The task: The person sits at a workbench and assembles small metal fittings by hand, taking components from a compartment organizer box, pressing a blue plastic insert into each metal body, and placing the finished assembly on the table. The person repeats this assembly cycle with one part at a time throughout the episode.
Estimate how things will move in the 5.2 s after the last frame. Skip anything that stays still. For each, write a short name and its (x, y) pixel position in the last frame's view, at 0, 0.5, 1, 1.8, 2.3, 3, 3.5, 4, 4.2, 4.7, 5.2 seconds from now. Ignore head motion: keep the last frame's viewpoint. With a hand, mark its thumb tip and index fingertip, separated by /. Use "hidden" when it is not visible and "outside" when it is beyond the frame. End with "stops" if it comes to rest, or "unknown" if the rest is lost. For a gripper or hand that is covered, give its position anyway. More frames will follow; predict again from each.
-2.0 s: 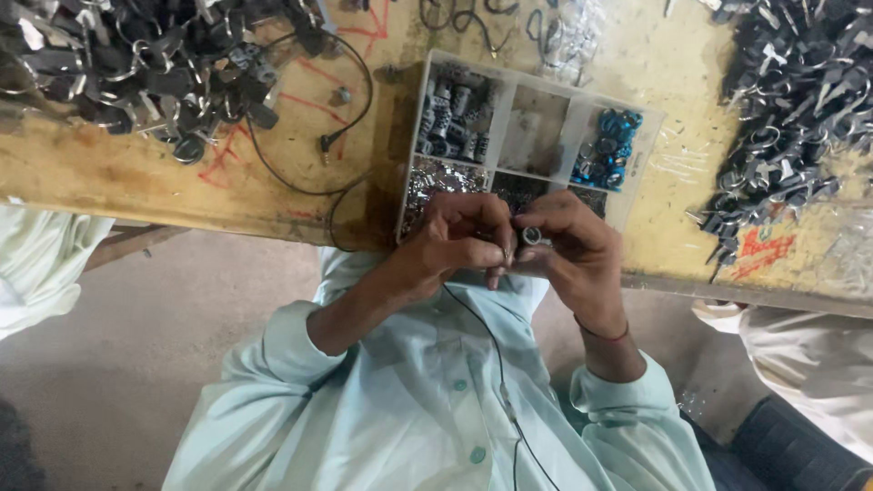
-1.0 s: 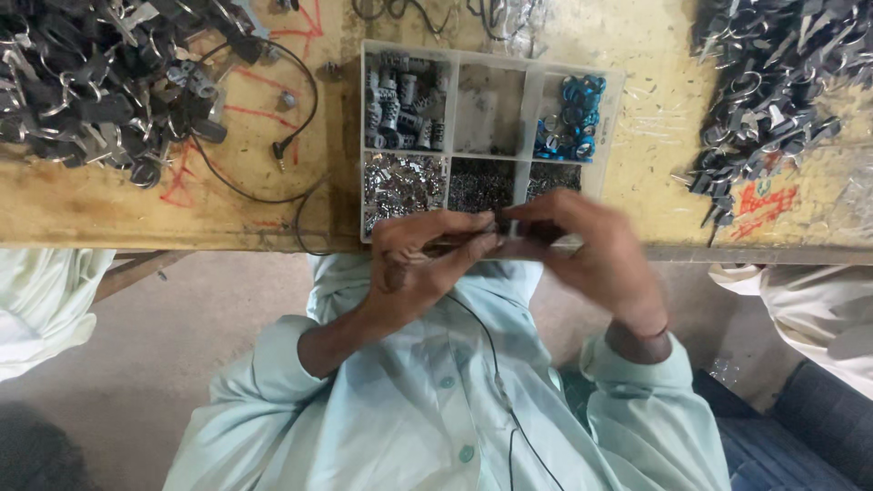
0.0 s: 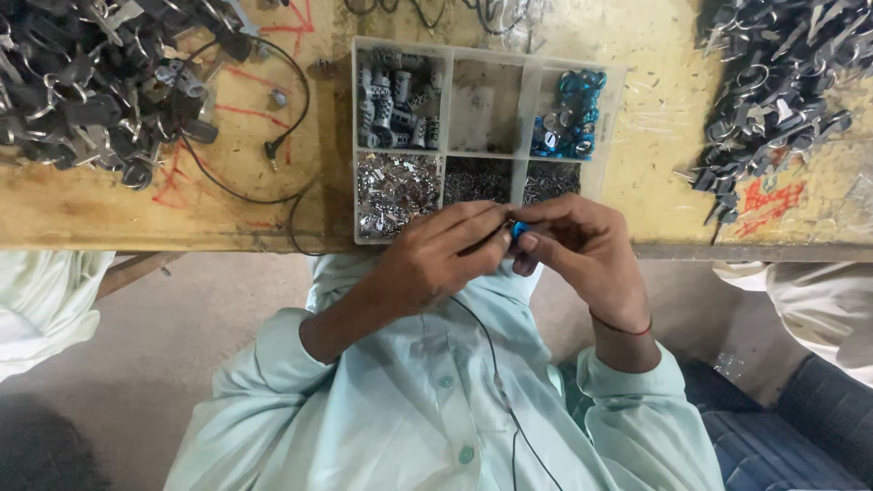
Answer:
grey lock cylinder: (502, 229) (486, 239) (469, 210) (487, 236) (491, 247) (633, 124) stops
blue lock cap: (518, 230) (498, 239) (483, 212) (499, 236) (503, 247) (634, 139) stops
black-headed keys on a ring: hidden hidden hidden (549, 237) (526, 246) (640, 166) stops
left hand: (491, 251)/(499, 237) (488, 250)/(501, 222) (479, 222)/(487, 196) (480, 246)/(498, 218) (498, 264)/(497, 214) (409, 211)/(399, 207) (406, 215)/(397, 204) (475, 216)/(480, 202) (483, 217)/(484, 200) stops
right hand: (536, 231)/(530, 213) (499, 238)/(509, 220) (747, 92)/(766, 79) (545, 234)/(544, 214) (532, 261)/(531, 208) (477, 211)/(483, 199) (483, 204)/(487, 187) (513, 202)/(512, 210) (512, 209)/(505, 211) (507, 206)/(507, 212) (506, 205)/(500, 213)

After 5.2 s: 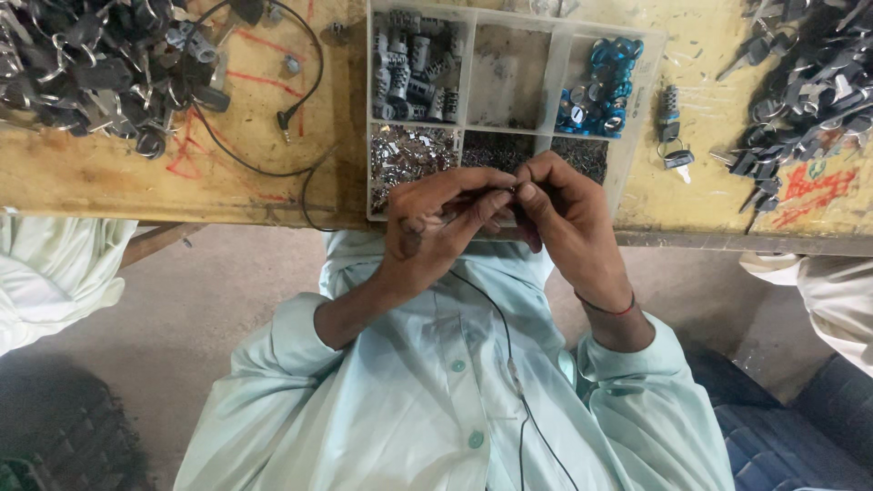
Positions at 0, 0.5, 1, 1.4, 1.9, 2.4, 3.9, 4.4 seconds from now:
small metal shutter plate: (514, 190) (510, 188) (509, 192) (512, 197) (552, 154) hidden hidden hidden
left hand: (501, 195)/(506, 176) (497, 195)/(500, 179) (494, 197)/(502, 184) (497, 201)/(506, 190) (539, 177)/(544, 147) (548, 174)/(558, 163) (569, 181)/(570, 166) (562, 190)/(567, 176)
right hand: (526, 185)/(519, 193) (522, 186)/(511, 194) (520, 196)/(517, 193) (521, 199)/(511, 200) (567, 159)/(565, 159) (602, 148)/(611, 137) (600, 171)/(605, 164) (595, 170)/(594, 170)

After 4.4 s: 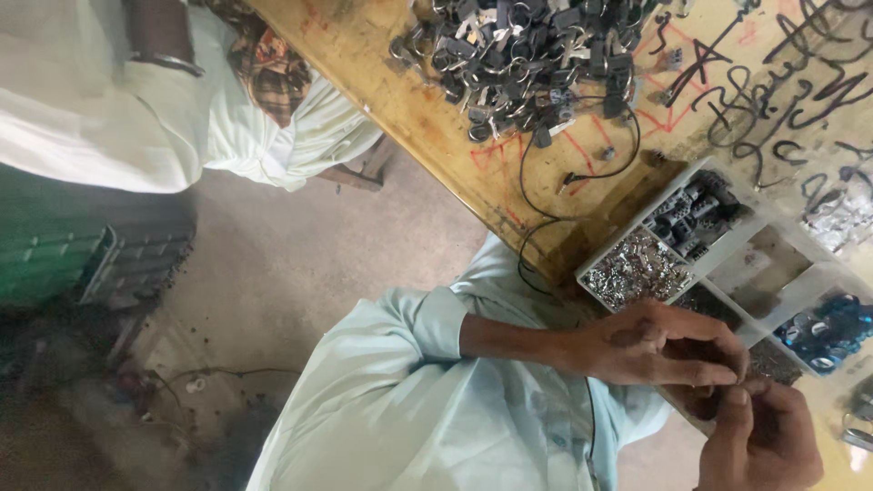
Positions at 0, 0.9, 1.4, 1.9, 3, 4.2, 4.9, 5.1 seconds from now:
grey lock cylinder: hidden hidden hidden (716, 319) (658, 377) (673, 357) (658, 372) (651, 381)
blue lock cap: hidden hidden hidden hidden hidden (705, 374) (670, 387) (660, 391)
left hand: (719, 382)/(726, 374) (681, 384)/(690, 378) (658, 363)/(667, 364) (668, 354)/(679, 352) (650, 368)/(630, 362) (644, 365)/(664, 363) (640, 377)/(673, 366) (652, 395)/(690, 377)
right hand: (739, 391)/(738, 390) (696, 396)/(704, 394) (721, 289)/(728, 281) (720, 315)/(728, 297) (678, 392)/(675, 362) (719, 389)/(724, 362) (659, 381)/(687, 365) (663, 406)/(677, 372)

